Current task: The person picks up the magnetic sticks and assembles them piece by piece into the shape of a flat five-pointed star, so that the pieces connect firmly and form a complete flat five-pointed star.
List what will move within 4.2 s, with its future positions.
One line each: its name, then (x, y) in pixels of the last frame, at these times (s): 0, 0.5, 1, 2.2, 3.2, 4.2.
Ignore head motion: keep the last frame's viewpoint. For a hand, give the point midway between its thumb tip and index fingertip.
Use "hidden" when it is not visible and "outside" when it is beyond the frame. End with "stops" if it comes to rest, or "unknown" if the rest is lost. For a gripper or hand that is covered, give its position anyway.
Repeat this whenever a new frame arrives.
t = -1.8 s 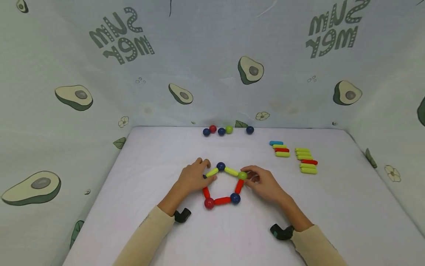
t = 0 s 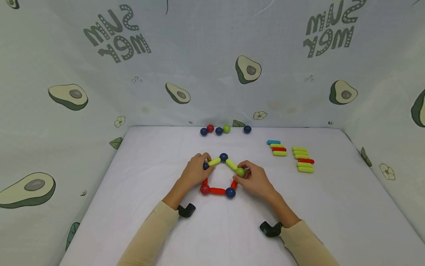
magnetic stick-and-ball pentagon frame: (221, 177) (223, 173) (222, 174) (217, 172) (217, 173) (210, 174)
yellow-green magnetic stick: (280, 154) (280, 154) (280, 154) (251, 175) (247, 179) (238, 189)
red magnetic stick: (279, 149) (279, 149) (279, 149) (279, 149) hidden (268, 161)
left hand: (220, 166) (220, 165) (218, 166) (213, 166) (246, 182) (239, 188)
right hand: (244, 174) (247, 168) (270, 158) (256, 179) (279, 155) (275, 163)

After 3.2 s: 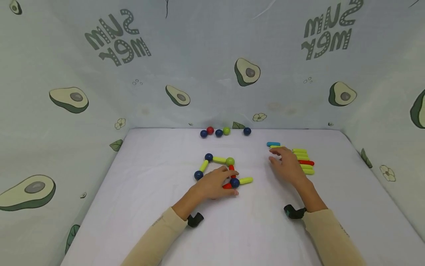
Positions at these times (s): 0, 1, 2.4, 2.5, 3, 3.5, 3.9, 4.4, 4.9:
yellow-green magnetic stick: (246, 180) (238, 191) (237, 189) (237, 189) (236, 189) (237, 189) (237, 189) (236, 188) (235, 185)
red magnetic stick: hidden (268, 162) (238, 169) (237, 169) (237, 169) (237, 169) (237, 169) (237, 169) (236, 172)
dark blue magnetic ball: (247, 132) (247, 132) (247, 132) (247, 132) (247, 133) (252, 152) (253, 170) (248, 172) (246, 177)
left hand: (246, 184) (239, 190) (244, 192) (242, 192) (242, 193) (241, 193) (241, 193) (243, 192) (242, 188)
right hand: (278, 156) (275, 164) (254, 144) (255, 139) (254, 134) (259, 153) (259, 171) (255, 174) (254, 179)

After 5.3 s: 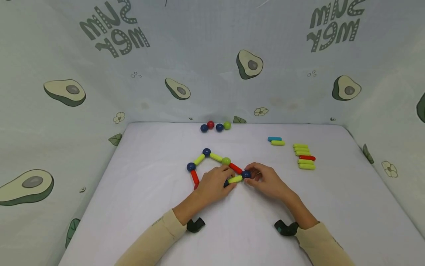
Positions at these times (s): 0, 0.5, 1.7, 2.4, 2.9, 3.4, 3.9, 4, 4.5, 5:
magnetic stick-and-ball pentagon frame: (209, 171) (208, 171) (218, 165) (216, 163) (216, 164) (212, 168) (210, 172) stops
yellow-green magnetic stick: (235, 180) (232, 184) (215, 194) (216, 192) (218, 192) (221, 195) (220, 198) stops
red magnetic stick: (236, 168) (234, 173) (224, 189) (225, 187) (227, 186) (231, 188) (230, 190) stops
dark blue magnetic ball: (246, 175) (244, 181) (218, 201) (220, 198) (222, 198) (230, 202) (231, 204) stops
yellow-green magnetic stick: (307, 166) (307, 166) (299, 175) (256, 174) (243, 176) (243, 174) (240, 173) stops
yellow-green magnetic stick: (305, 162) (305, 162) (305, 162) (305, 162) (305, 162) (305, 163) (305, 165) (303, 166) (250, 160) (236, 160)
left hand: (244, 181) (234, 174) (230, 181) (232, 179) (234, 178) (235, 178) (236, 182) stops
right hand: (254, 177) (254, 178) (305, 176) (262, 177) (251, 178) (295, 166) (315, 167) (310, 167) (258, 160) (243, 160)

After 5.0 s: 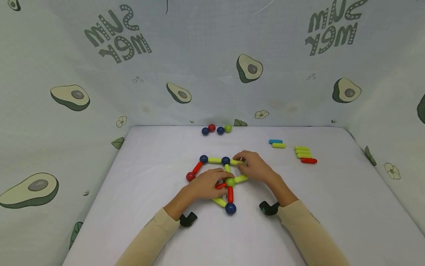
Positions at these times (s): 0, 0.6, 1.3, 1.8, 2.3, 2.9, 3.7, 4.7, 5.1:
magnetic stick-and-ball pentagon frame: (212, 174) (210, 174) (209, 173) (209, 173) (209, 173) (209, 173) (208, 173) (219, 169) (218, 170)
yellow-green magnetic stick: (220, 202) (216, 203) (216, 202) (215, 202) (215, 202) (217, 204) (213, 204) (197, 181) (191, 173)
red magnetic stick: (230, 194) (225, 196) (225, 196) (225, 197) (225, 196) (225, 199) (221, 201) hidden hidden
dark blue magnetic ball: (230, 208) (224, 209) (225, 209) (225, 209) (225, 209) (224, 209) (219, 210) (192, 189) (183, 181)
yellow-green magnetic stick: (242, 179) (238, 180) (238, 180) (239, 180) (239, 179) (239, 179) (235, 178) (223, 196) (218, 196)
yellow-green magnetic stick: (237, 163) (236, 164) (235, 164) (235, 164) (236, 164) (235, 165) (235, 168) (233, 191) (229, 194)
green magnetic ball: (228, 129) (228, 129) (233, 133) (246, 152) (248, 165) (246, 167) (244, 174) (231, 204) (225, 206)
right hand: (244, 163) (238, 132) (242, 134) (254, 152) (255, 166) (253, 168) (252, 173) (317, 161) (317, 167)

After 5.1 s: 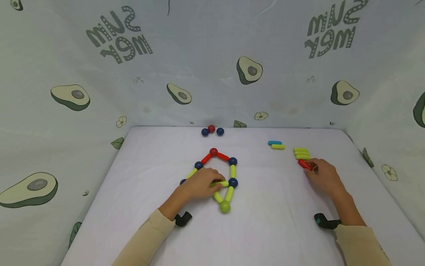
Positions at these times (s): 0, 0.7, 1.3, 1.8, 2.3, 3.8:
red magnetic stick: (305, 165) (259, 177) (245, 183) stops
yellow-green magnetic stick: (278, 146) (278, 146) (278, 146) (278, 146) (277, 147) (247, 166)
right hand: (316, 168) (269, 180) (254, 185) (279, 163) (285, 149) (253, 167)

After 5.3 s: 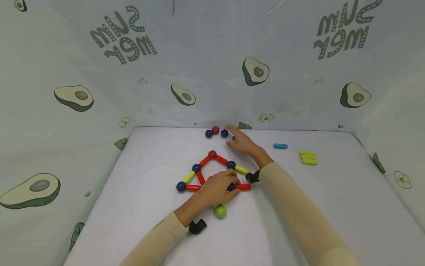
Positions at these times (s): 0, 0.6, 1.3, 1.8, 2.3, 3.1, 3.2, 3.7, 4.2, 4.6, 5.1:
magnetic stick-and-ball pentagon frame: (215, 173) (215, 173) (216, 172) (216, 172) (216, 172) (216, 173) (216, 173) (218, 174) (225, 175) (226, 176) (222, 174)
yellow-green magnetic stick: (189, 177) (189, 177) (189, 177) (190, 177) (190, 177) (190, 177) (189, 176) (192, 169) (209, 156) (212, 156) (205, 158)
red magnetic stick: (193, 188) (193, 187) (194, 188) (194, 188) (194, 188) (193, 187) (193, 188) (192, 179) (202, 163) (204, 162) (198, 165)
dark blue magnetic ball: (181, 186) (181, 186) (182, 187) (182, 187) (182, 186) (181, 186) (181, 186) (182, 174) (199, 155) (202, 153) (194, 157)
yellow-green magnetic stick: hidden hidden hidden hidden hidden hidden hidden (203, 204) (199, 182) (199, 181) (196, 185)
green magnetic ball: (220, 212) (221, 212) (221, 212) (221, 212) (221, 212) (220, 212) (220, 213) (206, 212) (191, 191) (191, 190) (190, 195)
red magnetic stick: (244, 187) (244, 186) (244, 187) (244, 187) (244, 186) (242, 183) (244, 182) (239, 193) (229, 205) stops
yellow-green magnetic stick: (242, 170) (243, 169) (243, 170) (243, 170) (243, 170) (242, 172) (242, 173) (244, 182) (240, 198) (239, 201) (239, 197)
dark blue magnetic ball: (224, 133) (240, 145) (260, 174) (254, 175) (254, 175) (253, 178) (253, 179) (252, 194) (239, 213) (235, 216) (239, 212)
yellow-green magnetic stick: (309, 161) (309, 161) (309, 161) (309, 161) (309, 161) (309, 161) (309, 161) (309, 161) (312, 164) (307, 172) (273, 177)
right hand: (234, 136) (246, 145) (267, 175) (262, 176) (260, 176) (260, 180) (260, 180) (289, 169) (322, 165) (313, 174) (280, 180)

